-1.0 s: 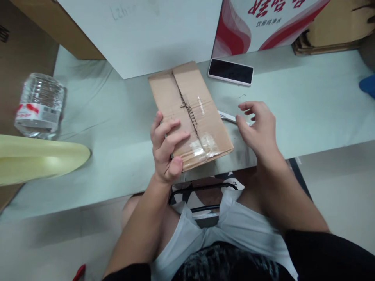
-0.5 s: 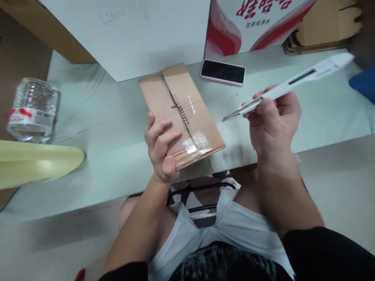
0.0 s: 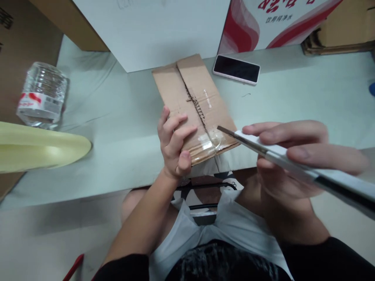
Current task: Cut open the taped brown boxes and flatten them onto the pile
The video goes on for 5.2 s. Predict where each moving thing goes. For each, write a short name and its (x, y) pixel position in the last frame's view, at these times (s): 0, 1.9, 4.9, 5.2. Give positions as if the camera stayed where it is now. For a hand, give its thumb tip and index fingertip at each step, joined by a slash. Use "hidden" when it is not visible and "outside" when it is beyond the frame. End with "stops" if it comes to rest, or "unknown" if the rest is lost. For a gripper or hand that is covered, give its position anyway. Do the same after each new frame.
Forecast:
taped brown cardboard box: (195, 109) hidden (204, 154) (204, 153)
white utility knife: (305, 172) (294, 188) hidden hidden
right hand: (250, 165)/(267, 156) (233, 165)/(234, 161) (250, 124)/(225, 109) (250, 118)/(233, 99)

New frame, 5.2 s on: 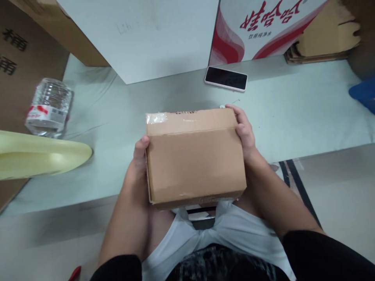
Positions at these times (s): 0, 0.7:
taped brown cardboard box: (196, 156) (171, 117)
left hand: (142, 135)/(165, 136) (114, 122)/(120, 127)
right hand: (235, 123)/(222, 106) (221, 126)/(221, 107)

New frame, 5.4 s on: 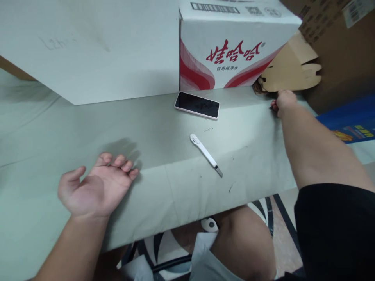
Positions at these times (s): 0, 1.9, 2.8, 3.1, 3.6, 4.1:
taped brown cardboard box: hidden hidden outside hidden (43, 243) (120, 186)
left hand: (92, 167)/(101, 168) outside outside outside outside outside/(57, 172)

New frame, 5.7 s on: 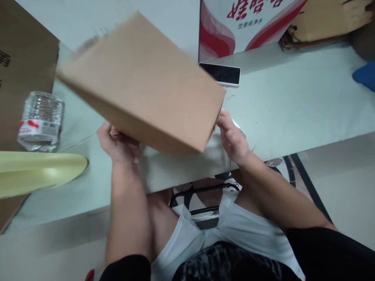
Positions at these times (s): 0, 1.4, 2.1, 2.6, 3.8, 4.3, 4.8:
taped brown cardboard box: (149, 90) (182, 106) (185, 107) (171, 111) stops
white utility knife: (237, 127) (227, 116) (305, 59) (268, 136) (272, 157) (273, 163) (273, 169)
left hand: (111, 116)/(136, 114) (183, 151)/(184, 133) (186, 150)/(184, 134) (187, 154)/(186, 135) stops
right hand: (225, 133)/(201, 120) (227, 118)/(219, 107) (273, 92)/(278, 60) (205, 147)/(217, 140) (207, 158)/(211, 149) unknown

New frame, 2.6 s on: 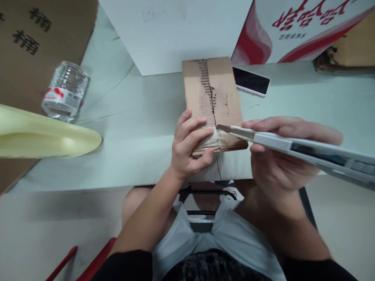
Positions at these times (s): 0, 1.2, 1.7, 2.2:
white utility knife: (302, 150) (296, 171) (298, 177) (300, 184)
right hand: (251, 146)/(265, 141) (243, 159)/(251, 150) unknown

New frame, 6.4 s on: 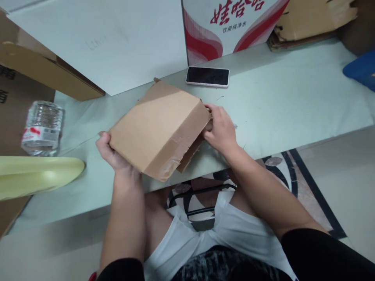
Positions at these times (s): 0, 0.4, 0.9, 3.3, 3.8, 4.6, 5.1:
taped brown cardboard box: (161, 130) (164, 132) (155, 128) hidden outside (308, 8) (308, 8)
left hand: (104, 134)/(110, 143) (106, 133)/(116, 141) (98, 136)/(114, 138) (101, 131)/(118, 132) (111, 125)/(130, 129) (121, 122)/(144, 128) (61, 139)/(99, 137)
right hand: (200, 128)/(201, 108) (204, 124)/(205, 114) (223, 106)/(218, 107) unknown

